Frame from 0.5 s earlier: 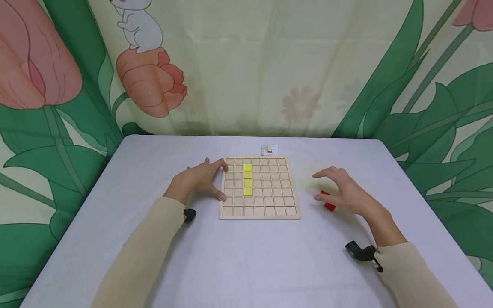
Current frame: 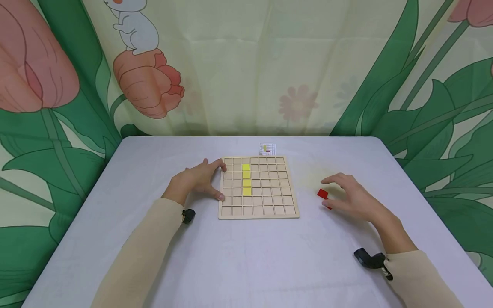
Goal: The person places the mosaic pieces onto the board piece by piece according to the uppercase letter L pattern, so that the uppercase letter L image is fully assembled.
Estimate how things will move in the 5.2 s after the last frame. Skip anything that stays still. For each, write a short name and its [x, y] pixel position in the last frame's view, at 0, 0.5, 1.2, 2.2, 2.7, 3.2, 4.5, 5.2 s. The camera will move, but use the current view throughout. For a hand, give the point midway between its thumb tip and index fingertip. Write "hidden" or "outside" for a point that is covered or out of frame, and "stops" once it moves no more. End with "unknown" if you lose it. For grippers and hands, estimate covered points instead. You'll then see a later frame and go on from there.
red square mosaic tile: [328, 207] [328, 207] [329, 202] [313, 186] [303, 182] [287, 178] [255, 186] [254, 191]
right hand: [326, 194] [330, 197] [328, 199] [315, 183] [304, 179] [287, 176] [254, 185] [254, 189]

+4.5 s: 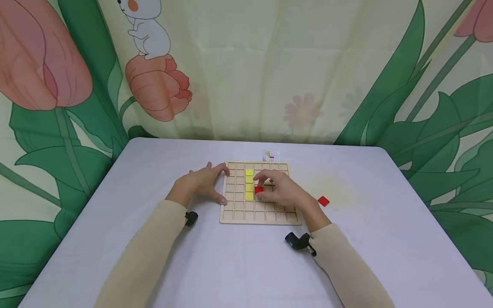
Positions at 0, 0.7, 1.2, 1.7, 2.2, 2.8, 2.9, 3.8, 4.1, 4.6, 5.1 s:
red square mosaic tile: [324, 201] [324, 201] [324, 201] [324, 201] [324, 201] [324, 201] [324, 201] [324, 201] [323, 200] [318, 198] [308, 188]
right hand: [257, 189] [257, 194] [259, 195] [267, 192] [283, 191] [302, 194] [306, 194] [322, 199] [323, 201] [321, 201] [309, 192]

